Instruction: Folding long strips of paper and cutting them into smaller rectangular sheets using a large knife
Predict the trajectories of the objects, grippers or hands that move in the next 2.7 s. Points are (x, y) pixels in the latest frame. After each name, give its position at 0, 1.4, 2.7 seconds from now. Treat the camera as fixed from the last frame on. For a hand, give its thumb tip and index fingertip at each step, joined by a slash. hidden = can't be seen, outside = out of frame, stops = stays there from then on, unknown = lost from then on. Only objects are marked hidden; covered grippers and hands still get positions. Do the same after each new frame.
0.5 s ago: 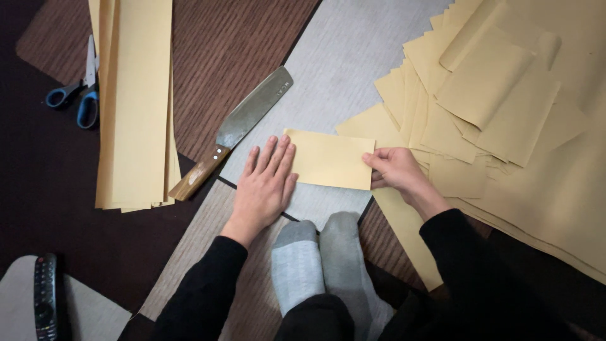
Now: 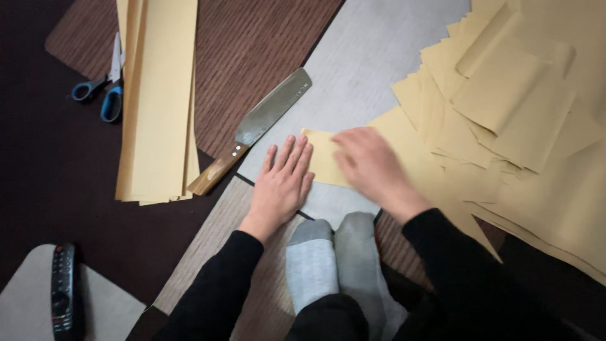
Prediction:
left hand: (313, 174)/(311, 145) (311, 218)/(311, 184) (312, 213)/(306, 183)
right hand: (337, 153)/(331, 141) (319, 168)/(303, 149) (343, 156)/(351, 143)

